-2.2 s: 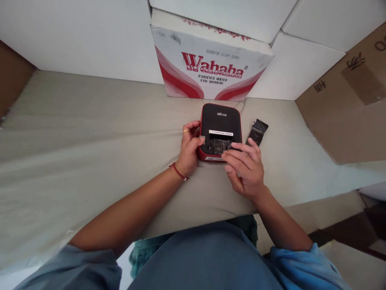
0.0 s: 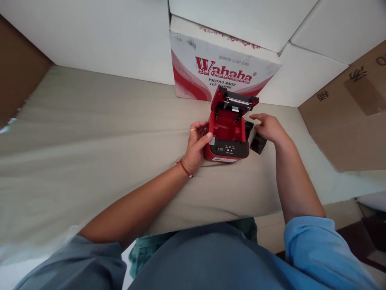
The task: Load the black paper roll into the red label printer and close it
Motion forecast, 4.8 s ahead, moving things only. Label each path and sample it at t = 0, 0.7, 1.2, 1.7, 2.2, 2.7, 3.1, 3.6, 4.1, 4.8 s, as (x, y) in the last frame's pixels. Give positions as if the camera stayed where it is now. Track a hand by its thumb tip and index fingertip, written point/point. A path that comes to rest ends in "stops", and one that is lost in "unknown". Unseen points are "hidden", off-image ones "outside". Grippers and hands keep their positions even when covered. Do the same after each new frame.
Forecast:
black paper roll: (260, 135) (305, 119) (226, 124) (224, 129) stops
left hand: (210, 133)/(205, 125) (211, 132)/(206, 125) (211, 133)/(207, 126) (212, 132)/(207, 126) (211, 132)/(207, 126) (224, 151)/(209, 126) (224, 150)/(210, 126) (214, 141)/(209, 127) (211, 135)/(205, 124) (211, 138)/(205, 125)
right hand: (256, 127)/(250, 118) (300, 130)/(297, 122) (233, 129)/(224, 123) (233, 128)/(226, 124) (231, 163)/(222, 149) (230, 163)/(222, 146) (252, 97)/(250, 87) (245, 141)/(232, 132) (236, 160)/(226, 155) (232, 130)/(227, 129)

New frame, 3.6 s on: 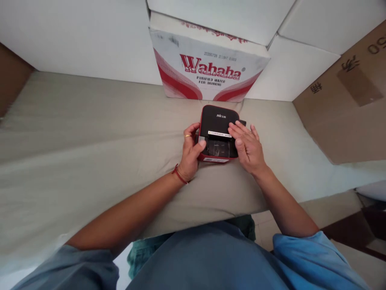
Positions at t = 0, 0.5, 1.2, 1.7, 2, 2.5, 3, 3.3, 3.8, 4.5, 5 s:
black paper roll: (243, 123) (243, 123) (243, 123) (243, 123) (243, 123) (257, 121) (221, 127) (218, 129) stops
black paper roll: (215, 130) (215, 130) (217, 130) (258, 118) (260, 133) stops
left hand: (204, 140)/(200, 126) (202, 134)/(196, 124) (202, 137)/(197, 124) (201, 134)/(196, 123) (202, 134)/(197, 124) (202, 134)/(198, 124) (202, 134)/(198, 124) (202, 134)/(198, 124) (207, 141)/(199, 124) (215, 148)/(201, 125) (215, 150)/(200, 125)
right hand: (237, 139)/(224, 130) (228, 158)/(219, 153) (224, 128)/(219, 127) (260, 127)/(256, 114) (269, 131)/(264, 127) (257, 125)/(256, 118) (225, 130)/(218, 123) (220, 129)/(213, 125) (221, 170)/(213, 150) (267, 114)/(260, 100) (243, 133)/(224, 131)

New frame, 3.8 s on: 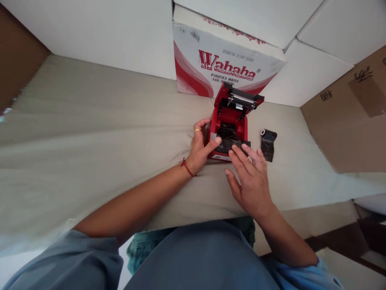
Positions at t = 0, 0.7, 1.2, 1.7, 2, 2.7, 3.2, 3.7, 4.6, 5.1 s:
black paper roll: (227, 131) (227, 131) (227, 131) (227, 131) (227, 131) (227, 131) (226, 129) (233, 122) (254, 129) (254, 129)
black paper roll: (268, 136) (268, 136) (268, 136) (268, 136) (268, 136) (268, 136) (268, 136) (270, 136) (271, 135) (248, 126)
left hand: (218, 139)/(209, 122) (225, 147)/(211, 123) (224, 148)/(210, 123) (220, 145)/(212, 123) (213, 136)/(208, 122) stops
right hand: (229, 169)/(223, 149) (279, 117)/(271, 103) (255, 133)/(234, 131) (243, 148)/(232, 138) (239, 162)/(230, 153) (240, 152)/(230, 150) (228, 122)/(225, 125) (236, 126)/(233, 119) (270, 138)/(269, 131) (249, 136)/(242, 131)

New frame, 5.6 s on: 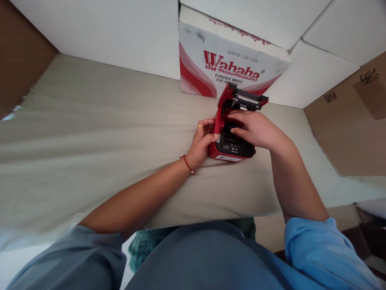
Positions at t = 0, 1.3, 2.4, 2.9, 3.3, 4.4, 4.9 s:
black paper roll: (258, 130) (258, 130) (258, 130) (258, 130) (265, 130) (277, 130) (235, 131)
black paper roll: (232, 126) (233, 132) (233, 132) (233, 132) (229, 129) (269, 141) (269, 141)
left hand: (218, 136)/(213, 124) (231, 147)/(216, 123) (217, 137)/(211, 121) (218, 136)/(211, 126) (218, 134)/(212, 121) (221, 136)/(212, 122) (221, 134)/(213, 123)
right hand: (233, 130)/(225, 122) (275, 98)/(259, 90) (254, 147)/(241, 144) (247, 137)/(236, 137) (233, 131)/(227, 129) (272, 136)/(270, 128) (238, 133)/(228, 126)

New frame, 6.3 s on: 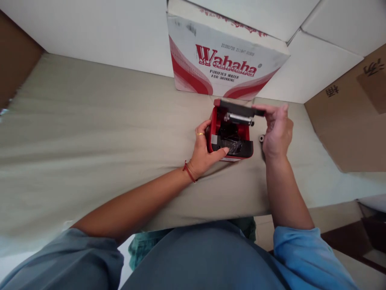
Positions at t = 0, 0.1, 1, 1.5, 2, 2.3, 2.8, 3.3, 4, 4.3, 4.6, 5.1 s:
black paper roll: (229, 132) (229, 132) (229, 132) (229, 132) (249, 121) (258, 130) (254, 134) stops
black paper roll: (263, 139) (263, 139) (263, 139) (263, 139) (263, 139) (263, 139) (269, 142) (273, 133) (229, 131) stops
left hand: (228, 150)/(212, 122) (229, 151)/(212, 122) (214, 134)/(207, 120) (214, 136)/(208, 121) (214, 136)/(209, 121) (215, 135)/(209, 121) (215, 135)/(210, 122) (216, 135)/(210, 122) (216, 135)/(211, 122) (221, 143)/(212, 122) (231, 153)/(215, 122) (229, 152)/(213, 121)
right hand: (267, 109)/(251, 99) (271, 123)/(243, 121) (241, 159)/(226, 155) (236, 128)/(228, 128) (250, 127)/(243, 115) (263, 132)/(254, 126) (270, 140)/(265, 133) (277, 137)/(270, 126) (232, 148)/(222, 138) (229, 171)/(224, 147) (229, 170)/(224, 146) (244, 99)/(245, 88)

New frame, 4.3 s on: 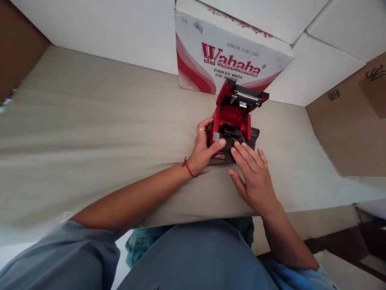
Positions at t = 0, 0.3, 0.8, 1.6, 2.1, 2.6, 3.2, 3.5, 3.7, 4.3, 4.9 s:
black paper roll: (255, 133) (255, 133) (255, 133) (255, 133) (255, 133) (255, 133) (255, 133) (255, 131) (256, 132) (237, 122) (229, 126)
black paper roll: (230, 133) (230, 133) (230, 133) (230, 133) (230, 133) (229, 127) (267, 140) (262, 150) (262, 150) (262, 150) hidden
left hand: (222, 142)/(214, 121) (231, 152)/(216, 120) (230, 151)/(214, 120) (218, 134)/(211, 121) (215, 133)/(207, 122) (215, 130)/(209, 121) stops
right hand: (229, 169)/(224, 146) (229, 169)/(225, 145) (246, 99)/(247, 88) (249, 144)/(239, 138) (244, 144)/(236, 146) (233, 130)/(225, 126) (269, 137)/(264, 131) (256, 132)/(246, 125) (256, 137)/(249, 128) (235, 129)/(229, 118) (238, 140)/(229, 136)

